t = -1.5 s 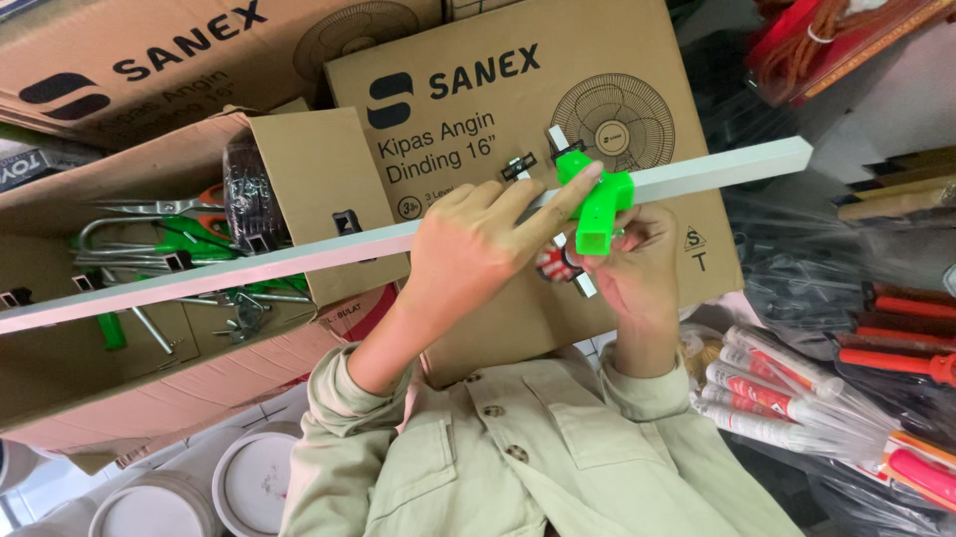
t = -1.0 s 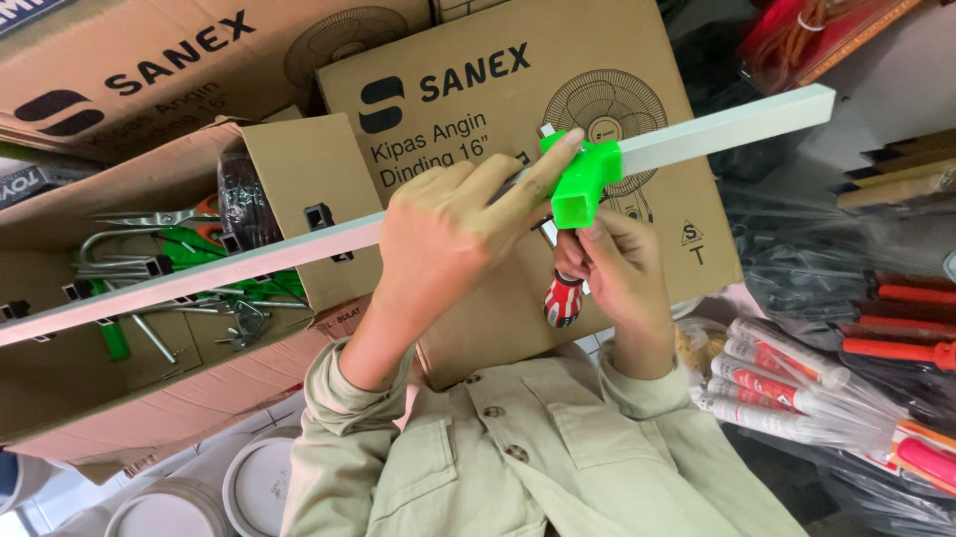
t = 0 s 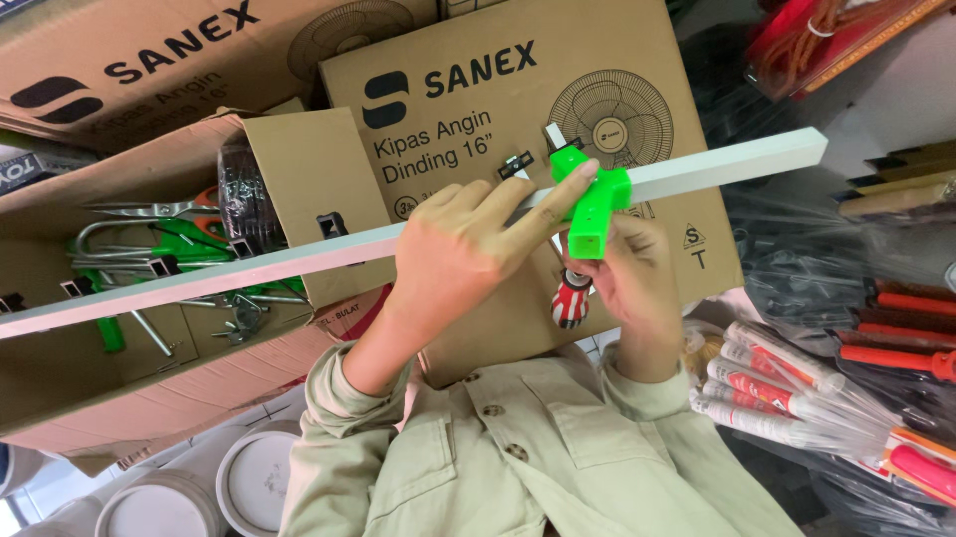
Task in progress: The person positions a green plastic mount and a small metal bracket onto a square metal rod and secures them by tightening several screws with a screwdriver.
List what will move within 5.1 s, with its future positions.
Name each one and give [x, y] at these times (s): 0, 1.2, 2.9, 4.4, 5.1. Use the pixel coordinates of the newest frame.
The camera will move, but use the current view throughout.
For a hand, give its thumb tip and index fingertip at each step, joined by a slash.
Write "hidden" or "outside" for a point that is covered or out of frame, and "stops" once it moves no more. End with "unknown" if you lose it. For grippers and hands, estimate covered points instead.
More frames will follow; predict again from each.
long square metal rod with green plastic mount: [412, 237] [414, 241] [427, 211] [386, 190] [387, 201]
screwdriver with stars-and-stripes handle: [575, 280] [565, 267] hidden [632, 194] [619, 205]
left hand: [519, 214]/[589, 162] [534, 227]/[595, 174] [557, 193]/[599, 130] [544, 177]/[556, 165] [551, 232]/[542, 177]
right hand: [592, 229]/[580, 245] [611, 238]/[601, 219] [540, 184]/[552, 149] [596, 208]/[642, 167] outside/[873, 237]

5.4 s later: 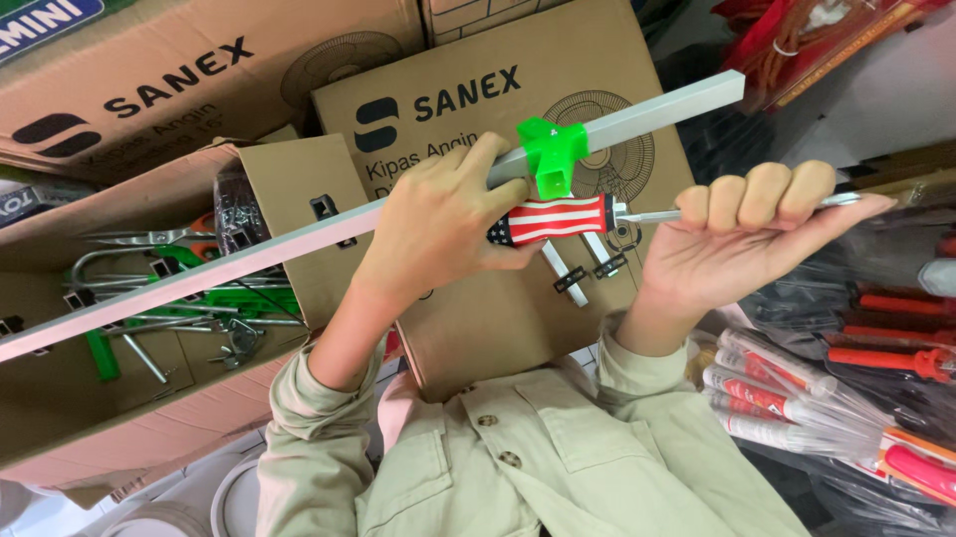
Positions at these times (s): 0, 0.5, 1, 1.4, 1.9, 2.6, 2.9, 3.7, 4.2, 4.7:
long square metal rod with green plastic mount: [373, 215] [384, 222] [383, 224] [390, 222] [368, 225] [395, 209] [397, 207] [396, 210] stops
screwdriver with stars-and-stripes handle: [595, 216] [590, 227] [545, 242] [547, 244] [579, 240] [559, 294] [561, 295] [560, 293] [564, 294] [568, 299]
left hand: [528, 241]/[517, 194] [521, 263]/[499, 214] [504, 271]/[480, 236] [505, 273]/[478, 237] [537, 271]/[526, 212] [503, 200]/[531, 119] [489, 203]/[524, 131] [487, 201]/[532, 133] [490, 200]/[536, 137] [479, 205]/[534, 141]
right hand: [880, 212]/[787, 217] [848, 228]/[747, 228] [694, 306]/[606, 298] [706, 337]/[604, 270] [603, 239]/[613, 217] [553, 311]/[542, 241] [555, 312]/[550, 254] [551, 308]/[544, 251] [563, 308]/[548, 245] [581, 295]/[542, 268]

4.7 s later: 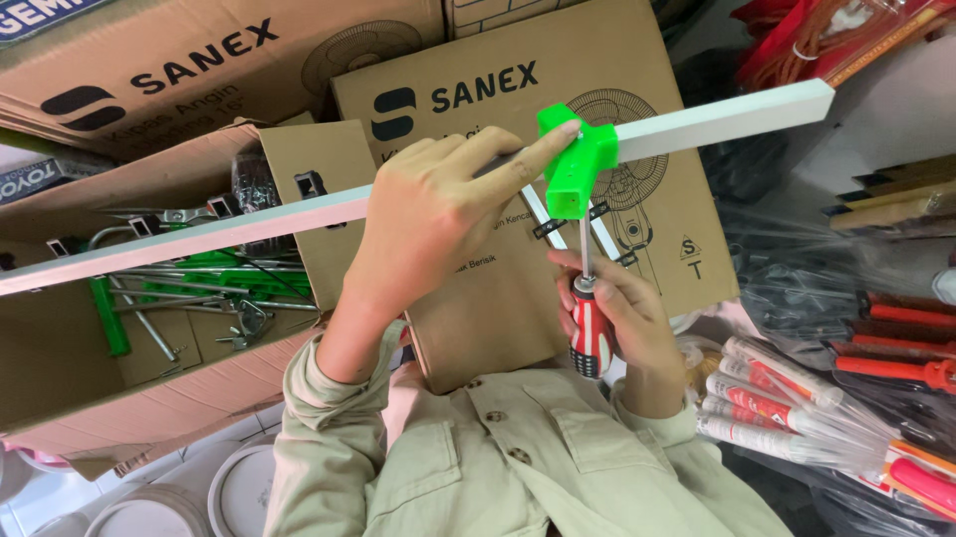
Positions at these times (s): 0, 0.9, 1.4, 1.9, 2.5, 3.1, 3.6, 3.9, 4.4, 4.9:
long square metal rod with green plastic mount: [418, 194] [414, 214] [420, 216] [413, 220] [409, 226] [404, 228] [420, 194] [409, 200] stops
screwdriver with stars-and-stripes handle: [586, 291] [583, 272] [572, 270] [564, 265] [563, 262] [558, 253] [499, 225] [509, 235] [533, 261] [533, 261]
left hand: [505, 190]/[569, 125] [492, 220]/[569, 157] [570, 274]/[570, 161] [563, 261]/[567, 172] [562, 265]/[568, 182] [561, 264]/[569, 183] [563, 224]/[569, 144] [561, 218]/[567, 140] [563, 229]/[572, 145] [566, 234]/[573, 150]
right hand: [600, 288]/[560, 259] [571, 257]/[556, 256] [573, 249]/[565, 237] [577, 235]/[569, 215] [583, 233]/[579, 211] [584, 236]/[577, 211] [497, 221]/[505, 192] [471, 184]/[486, 156] [600, 209]/[608, 183] [586, 186]/[603, 162]

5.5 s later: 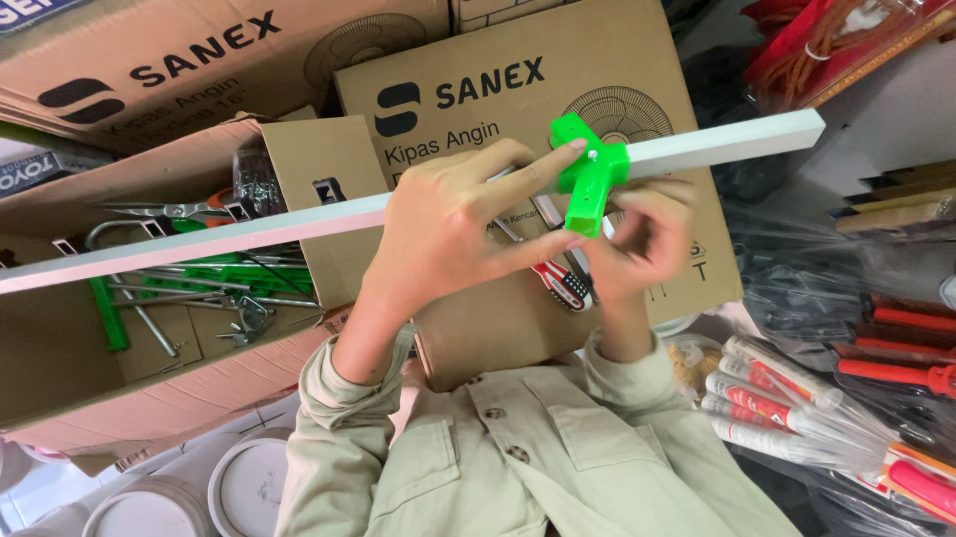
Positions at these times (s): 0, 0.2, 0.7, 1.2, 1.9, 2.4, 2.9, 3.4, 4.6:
long square metal rod with green plastic mount: [412, 206] [413, 196] [390, 211] [398, 220] stops
left hand: [573, 234]/[578, 143] [576, 230]/[574, 125] [576, 240]/[568, 132] [576, 249]/[558, 151] [574, 247]/[561, 145] [576, 250]/[564, 146] [578, 250]/[570, 148] [578, 255]/[568, 151] [575, 250]/[555, 152]
right hand: [586, 205]/[631, 197] [664, 196]/[697, 164] [587, 174]/[596, 154] [592, 184]/[588, 164] [606, 185]/[599, 158] [611, 175]/[590, 157] [611, 170]/[596, 151] [605, 189]/[589, 172] [592, 196]/[590, 178]

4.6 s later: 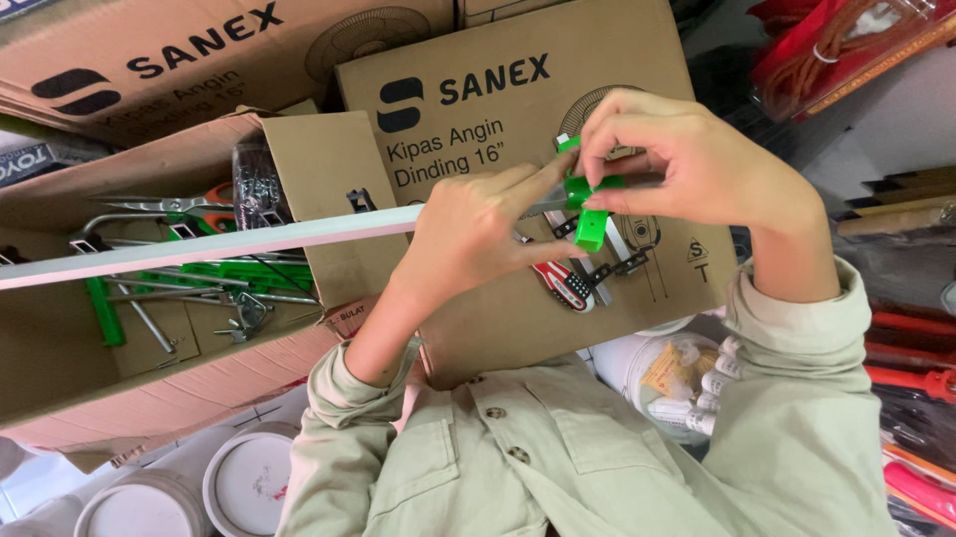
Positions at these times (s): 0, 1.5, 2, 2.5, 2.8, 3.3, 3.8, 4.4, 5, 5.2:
long square metal rod with green plastic mount: [397, 219] [396, 167] [374, 152] [371, 161] [405, 165] [406, 170] [395, 174] [399, 175] [401, 185] [399, 191]
short metal bar with black clips: [609, 228] [609, 228] [609, 228] [608, 211] [607, 205] [663, 207] [637, 267] [595, 292] stops
left hand: [580, 254]/[563, 155] [576, 195]/[563, 36] [600, 164]/outside [610, 174]/[580, 0] [630, 153]/[611, 10] [619, 148]/[607, 28] [614, 169]/[593, 48] [593, 192]/[566, 59] [590, 203]/[574, 73] [588, 209]/[571, 80]
right hand: [599, 201]/[598, 182] [491, 140]/[502, 122] [598, 153]/[567, 102] [573, 128]/[578, 96] [611, 230]/[627, 206] [664, 261]/[674, 242] [631, 324]/[650, 316] [586, 336]/[608, 332] [586, 325]/[600, 317] [583, 324]/[593, 314]

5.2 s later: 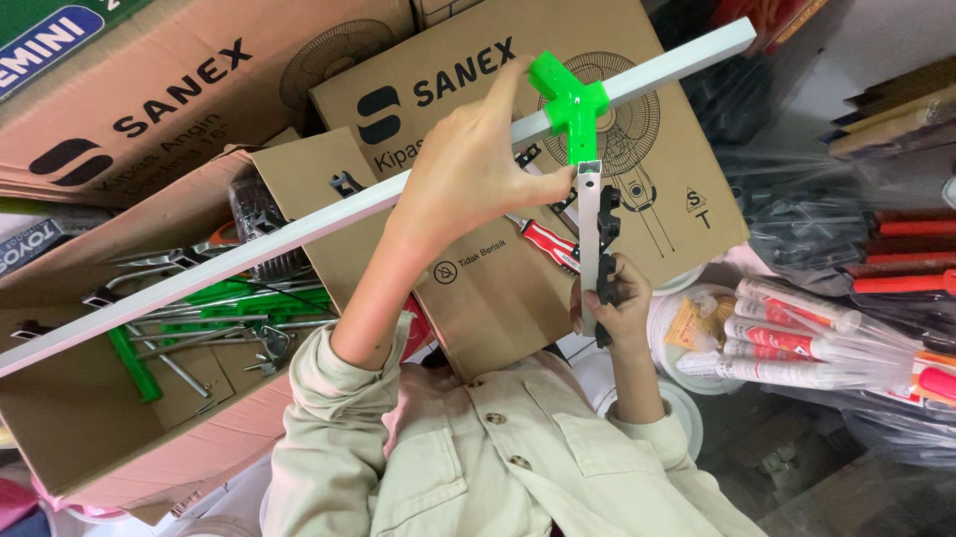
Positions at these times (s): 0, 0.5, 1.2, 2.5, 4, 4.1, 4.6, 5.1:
long square metal rod with green plastic mount: [385, 194] [388, 200] [391, 184] [390, 183] [397, 186] [399, 186] [375, 187] [371, 180]
short metal bar with black clips: [590, 251] [589, 251] [589, 235] [609, 227] [575, 259] [573, 256] [629, 224] [686, 210]
left hand: [565, 175]/[524, 57] [568, 165]/[519, 85] [558, 160]/[512, 55] [582, 137]/[523, 10] [570, 129]/[514, 13] [570, 129]/[519, 23] [546, 114]/[523, 66] [559, 76]/[545, 78]
right hand: [589, 292]/[597, 282] [587, 298]/[606, 292] [598, 309]/[617, 301] [608, 282]/[595, 261] [576, 302]/[554, 286] [573, 301]/[553, 284] [621, 276]/[614, 251] [671, 252]/[690, 224]

